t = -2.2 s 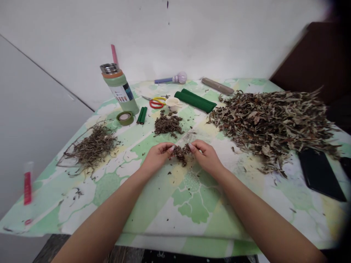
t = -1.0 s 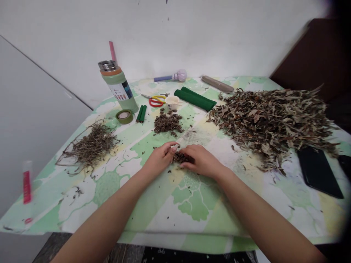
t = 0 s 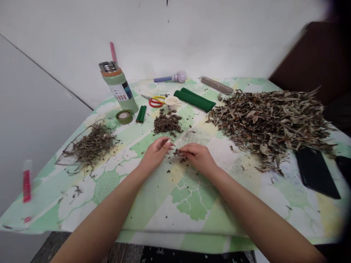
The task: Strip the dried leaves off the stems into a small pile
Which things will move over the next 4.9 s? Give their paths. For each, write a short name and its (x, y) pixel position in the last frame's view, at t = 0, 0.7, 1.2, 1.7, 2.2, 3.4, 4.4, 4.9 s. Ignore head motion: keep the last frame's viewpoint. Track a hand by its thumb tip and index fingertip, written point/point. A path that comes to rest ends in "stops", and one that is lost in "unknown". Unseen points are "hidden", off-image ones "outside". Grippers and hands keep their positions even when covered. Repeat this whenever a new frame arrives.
left hand: (172, 141)/(173, 141) (182, 152)/(179, 157) (179, 148)/(178, 157) (178, 155)/(172, 160) (164, 151)/(164, 147) (174, 151)/(175, 153) (179, 149)/(175, 158) (179, 149)/(175, 159)
right hand: (182, 152)/(176, 152) (178, 158)/(170, 147) (189, 150)/(179, 145) (182, 152)/(184, 156) (191, 151)/(194, 159) (184, 153)/(180, 154) (184, 151)/(179, 152) (184, 149)/(178, 151)

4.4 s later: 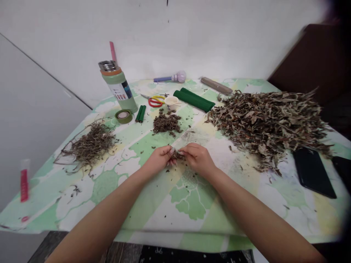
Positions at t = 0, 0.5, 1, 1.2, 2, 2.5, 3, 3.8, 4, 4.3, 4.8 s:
left hand: (178, 149)/(174, 158) (179, 149)/(174, 159) (180, 150)/(177, 155) (179, 149)/(176, 157) (177, 146)/(175, 154) (178, 144)/(177, 153) (179, 145)/(180, 157) (181, 148)/(183, 161) (179, 147)/(182, 157) stops
right hand: (183, 151)/(178, 152) (184, 149)/(177, 150) (174, 158)/(170, 143) (176, 155)/(172, 146) (173, 158)/(169, 147) (180, 145)/(175, 142) (183, 143)/(176, 147) (181, 146)/(175, 153) (181, 145)/(172, 142) (175, 154)/(168, 143) (176, 155)/(170, 144)

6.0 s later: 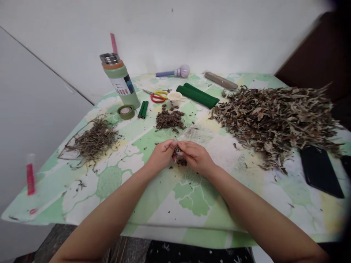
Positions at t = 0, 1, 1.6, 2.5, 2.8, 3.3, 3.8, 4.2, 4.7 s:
small clump of dried leaves: (179, 154) (177, 156) (178, 157) (179, 157) (179, 159) (179, 159) (178, 158) (176, 159) (171, 161)
left hand: (180, 141)/(178, 153) (182, 143)/(182, 151) (180, 144)/(176, 155) (180, 144)/(175, 155) (174, 145)/(176, 147) (174, 145)/(178, 138) (168, 150)/(174, 150) (163, 132)/(167, 131) (165, 136)/(166, 131)
right hand: (181, 153)/(171, 145) (180, 153)/(173, 142) (182, 152)/(174, 143) (184, 149)/(180, 153) (188, 153)/(182, 149) (192, 150)/(184, 137) (187, 153)/(181, 155) (182, 161)/(177, 141) (168, 166)/(165, 143)

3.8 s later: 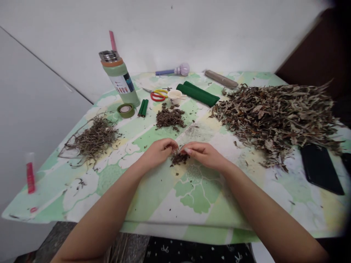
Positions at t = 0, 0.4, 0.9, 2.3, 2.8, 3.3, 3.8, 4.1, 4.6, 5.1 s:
small clump of dried leaves: (179, 156) (177, 157) (172, 159) (173, 149) (184, 140) (177, 138) (177, 140) (183, 135) (178, 141) (178, 142)
left hand: (169, 148)/(175, 148) (164, 130)/(168, 130) (165, 135)/(166, 130) (149, 127)/(154, 127) (183, 127)/(190, 129) (183, 141)/(181, 137) (180, 132)/(180, 138) (182, 133)/(179, 141) (182, 141)/(182, 140) (183, 138)/(179, 143)
right hand: (188, 152)/(182, 153) (183, 159)/(178, 139) (169, 165)/(166, 142) (168, 153)/(172, 149) (183, 131)/(178, 128) (181, 137)/(175, 132) (180, 140)/(172, 135) (186, 133)/(179, 131) (181, 141)/(170, 130) (179, 145)/(177, 127)

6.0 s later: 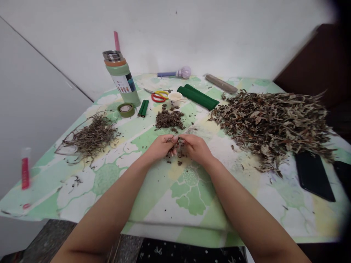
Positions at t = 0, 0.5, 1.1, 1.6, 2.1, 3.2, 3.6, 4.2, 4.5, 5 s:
small clump of dried leaves: (179, 147) (176, 151) (176, 152) (177, 150) (178, 147) (179, 150) (177, 152) (177, 152) (169, 152) (171, 144)
left hand: (180, 136)/(176, 146) (185, 145)/(177, 153) (185, 146)/(178, 153) (181, 144)/(179, 147) (181, 137)/(176, 145) (182, 139)/(176, 148) (176, 141)/(175, 142) (173, 137)/(172, 138) (162, 127)/(165, 131) (151, 121)/(157, 129)
right hand: (183, 140)/(174, 138) (175, 151)/(169, 142) (171, 155)/(171, 128) (178, 145)/(173, 141) (178, 141)/(182, 147) (181, 139)/(181, 147) (186, 141)/(183, 137) (184, 139)/(178, 139) (171, 153)/(171, 138) (167, 165)/(161, 148)

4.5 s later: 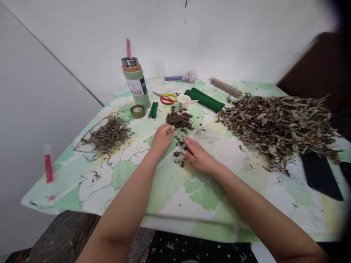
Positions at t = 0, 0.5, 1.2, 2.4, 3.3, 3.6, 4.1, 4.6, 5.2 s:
small clump of dried leaves: (181, 150) (182, 143) stops
left hand: (174, 127)/(176, 131) (165, 121)/(169, 129) (163, 122)/(168, 130) (173, 116)/(174, 116) (177, 117)/(176, 114) (178, 119)/(179, 117) (178, 111)/(176, 111) (175, 109)/(173, 109) (179, 115)/(179, 111)
right hand: (183, 151)/(181, 137) (179, 162)/(172, 147) (188, 125)/(189, 116) (173, 124)/(170, 112) (181, 116)/(178, 113) (180, 115)/(176, 109) (184, 111)/(183, 107) (177, 113)/(179, 118) (183, 105)/(185, 113)

